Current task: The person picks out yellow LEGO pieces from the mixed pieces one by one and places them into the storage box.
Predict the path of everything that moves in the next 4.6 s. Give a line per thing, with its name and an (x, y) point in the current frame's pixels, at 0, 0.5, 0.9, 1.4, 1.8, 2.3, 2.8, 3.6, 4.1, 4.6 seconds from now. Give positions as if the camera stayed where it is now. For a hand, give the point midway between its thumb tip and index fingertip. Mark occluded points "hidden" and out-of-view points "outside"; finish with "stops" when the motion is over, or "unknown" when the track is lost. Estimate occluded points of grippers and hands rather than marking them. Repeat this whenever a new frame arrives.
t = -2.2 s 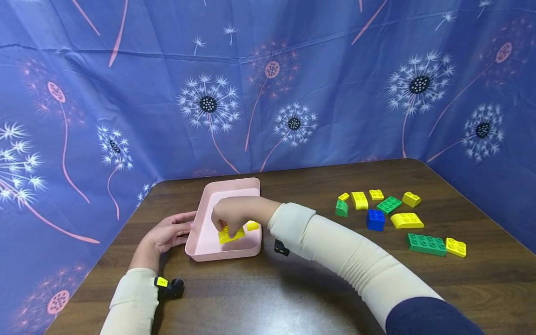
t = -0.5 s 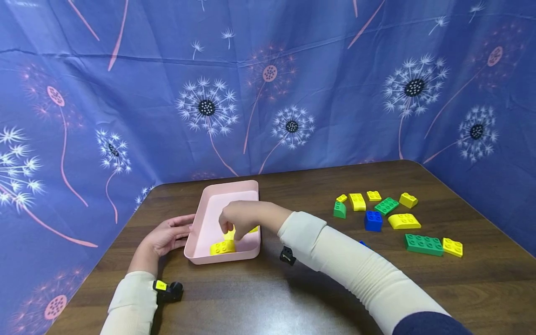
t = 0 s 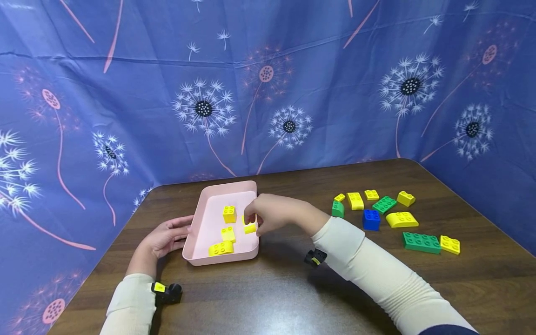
long yellow rounded LEGO brick: (402, 220) (402, 220) (402, 220) (402, 220) (402, 220) (402, 220) (403, 220) (404, 219) (402, 205) (389, 198)
right hand: (258, 231) (300, 228) (326, 222) (369, 215) (394, 217) (410, 219) (406, 220) (407, 218) (404, 205) (389, 198)

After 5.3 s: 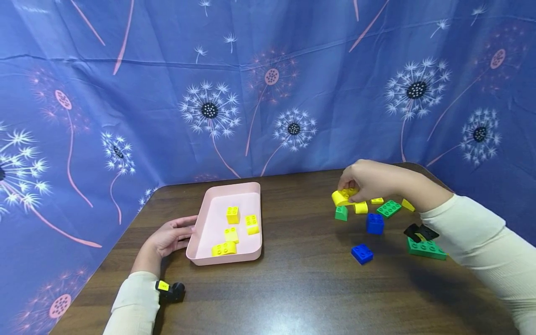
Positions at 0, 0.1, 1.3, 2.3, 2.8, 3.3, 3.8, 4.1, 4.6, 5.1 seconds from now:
long yellow rounded LEGO brick: (346, 197) (339, 199) (272, 200) (244, 202) (245, 207) (244, 201) stops
right hand: (351, 201) (345, 202) (273, 198) (246, 200) (254, 202) (261, 196) (279, 196) (296, 197) (320, 199) (339, 196)

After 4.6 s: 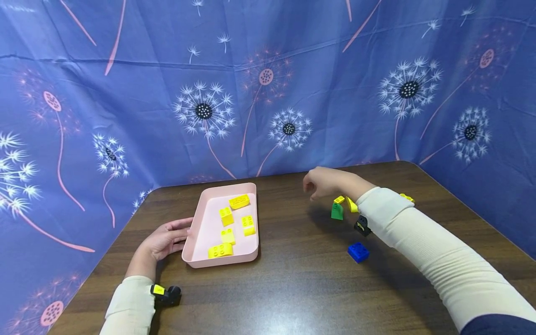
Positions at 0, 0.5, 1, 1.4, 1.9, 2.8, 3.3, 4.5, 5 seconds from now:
tiny yellow LEGO brick: (339, 199) (339, 199) (341, 200) (341, 199) (341, 199) hidden hidden hidden (248, 207)
right hand: (315, 198) (335, 195) (341, 199) (342, 201) (344, 201) (334, 192) (315, 190) (249, 212) (251, 213)

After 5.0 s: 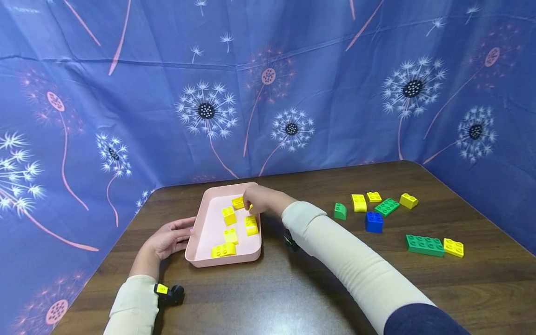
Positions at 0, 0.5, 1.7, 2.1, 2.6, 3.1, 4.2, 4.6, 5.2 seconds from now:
flat yellow LEGO brick: (453, 247) (453, 247) (453, 247) (453, 247) (453, 247) (453, 247) (454, 248) (450, 241) (444, 230)
right hand: (253, 213) (260, 204) (329, 195) (369, 201) (414, 204) (441, 228) (456, 249) unknown

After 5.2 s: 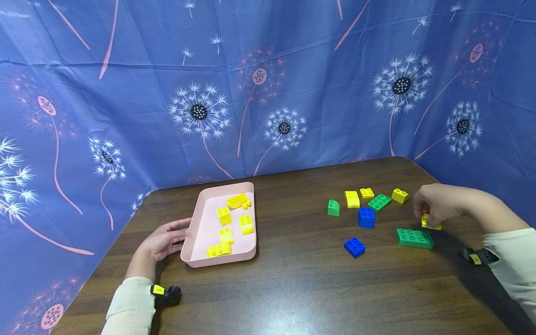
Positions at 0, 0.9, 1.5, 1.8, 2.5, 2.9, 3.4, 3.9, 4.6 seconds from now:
flat yellow LEGO brick: (431, 222) (360, 196) (326, 198) (313, 201) (275, 209) (256, 220) (235, 232) (237, 239) (240, 247)
right hand: (433, 224) (362, 204) (329, 205) (316, 207) (277, 214) (257, 225) (237, 238) (239, 246) (242, 245)

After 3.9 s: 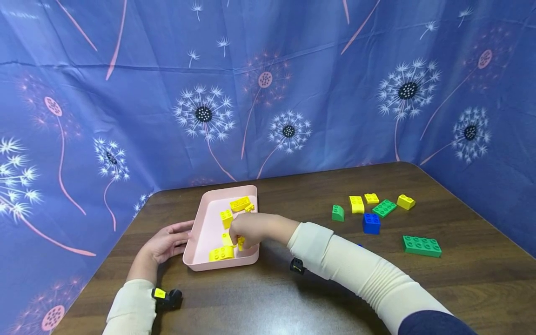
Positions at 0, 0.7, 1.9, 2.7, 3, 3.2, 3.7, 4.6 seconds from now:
yellow curved LEGO brick: (357, 204) (357, 204) (357, 204) (357, 204) (356, 205) (356, 204) (357, 202) (341, 199)
right hand: (242, 250) (246, 248) (323, 194) (356, 194) (357, 198) (357, 199) (356, 195) (338, 194)

